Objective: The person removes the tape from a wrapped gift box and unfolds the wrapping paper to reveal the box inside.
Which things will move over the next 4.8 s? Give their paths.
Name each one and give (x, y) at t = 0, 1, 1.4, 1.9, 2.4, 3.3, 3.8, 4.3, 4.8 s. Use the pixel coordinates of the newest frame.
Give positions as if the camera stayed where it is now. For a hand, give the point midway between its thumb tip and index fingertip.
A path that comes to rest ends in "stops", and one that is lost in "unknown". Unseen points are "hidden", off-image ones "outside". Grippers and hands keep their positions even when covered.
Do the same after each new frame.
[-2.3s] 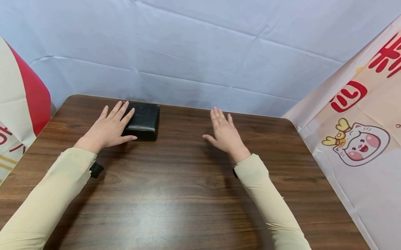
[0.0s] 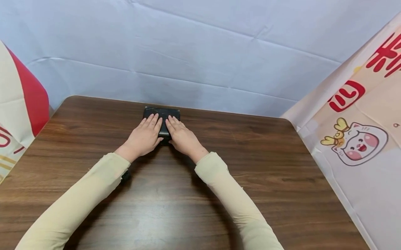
gift box wrapped in black paper: (161, 124) (178, 129) stops
right hand: (172, 131) (188, 136) (188, 134) (188, 134) (188, 134) (191, 130) stops

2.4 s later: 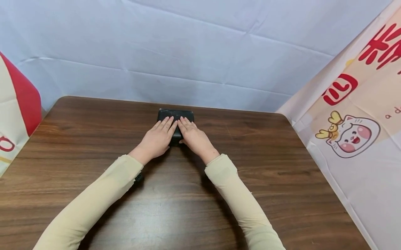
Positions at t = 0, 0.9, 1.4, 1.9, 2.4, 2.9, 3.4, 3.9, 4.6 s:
gift box wrapped in black paper: (175, 126) (176, 126) (175, 125) (174, 125) (174, 126) (174, 129) (173, 136) (176, 138) (175, 133)
left hand: (178, 134) (176, 126) (174, 125) (173, 124) (174, 124) (174, 123) (174, 124) (177, 123) (178, 119)
right hand: (183, 131) (186, 128) (187, 125) (186, 125) (185, 125) (185, 125) (184, 126) (185, 120) (185, 120)

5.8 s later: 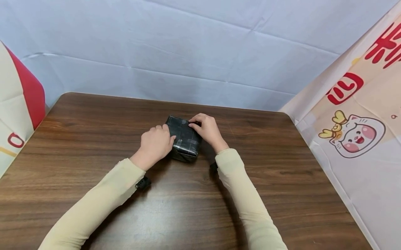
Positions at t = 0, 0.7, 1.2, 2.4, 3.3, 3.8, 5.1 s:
left hand: (174, 134) (181, 129) stops
right hand: (193, 123) (190, 122) (186, 124) (186, 123) (185, 121) (184, 117) (188, 112)

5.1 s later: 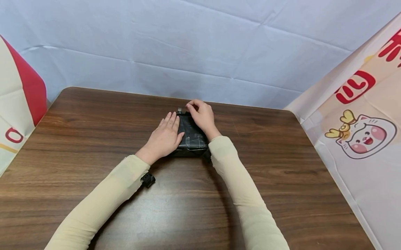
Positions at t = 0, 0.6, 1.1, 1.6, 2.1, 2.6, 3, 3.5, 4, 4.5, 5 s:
right hand: (192, 106) (199, 132) (196, 138) (195, 137) (195, 137) (194, 137) (195, 139) (194, 139) (195, 142) (195, 147) (196, 152)

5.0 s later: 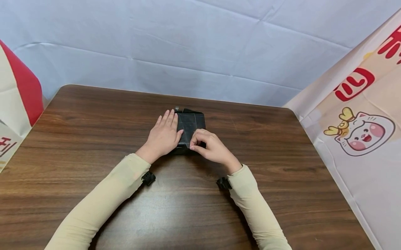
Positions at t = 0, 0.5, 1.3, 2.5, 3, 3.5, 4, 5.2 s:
gift box wrapped in black paper: (187, 133) (187, 133) (187, 133) (182, 131) (181, 131) (181, 132) (179, 133) (179, 136)
right hand: (195, 148) (196, 150) (199, 152) (204, 132) (201, 123) (200, 119) (196, 117) (196, 119)

